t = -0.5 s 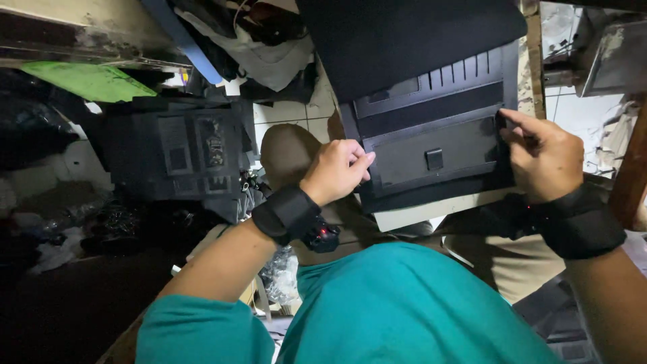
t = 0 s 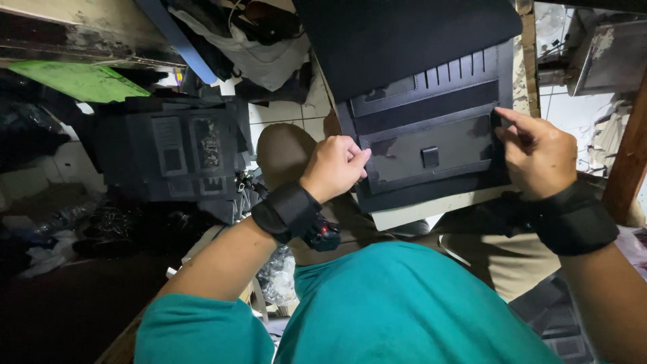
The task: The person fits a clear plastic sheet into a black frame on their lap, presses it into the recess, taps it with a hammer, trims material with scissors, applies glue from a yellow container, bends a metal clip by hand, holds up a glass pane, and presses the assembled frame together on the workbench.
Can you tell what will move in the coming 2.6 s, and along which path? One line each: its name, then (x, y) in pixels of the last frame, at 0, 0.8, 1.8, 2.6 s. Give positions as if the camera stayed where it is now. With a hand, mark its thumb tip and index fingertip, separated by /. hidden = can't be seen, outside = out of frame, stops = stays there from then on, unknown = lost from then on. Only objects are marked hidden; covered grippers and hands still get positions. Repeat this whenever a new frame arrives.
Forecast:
clear plastic sheet: (432, 149) (430, 150) (419, 154) (424, 151)
left hand: (370, 151)/(361, 166) (369, 152)/(361, 169) (362, 156)/(358, 163) (364, 153)/(344, 158)
right hand: (506, 133)/(499, 110) (503, 135)/(498, 111) (491, 135)/(487, 116) (494, 135)/(485, 114)

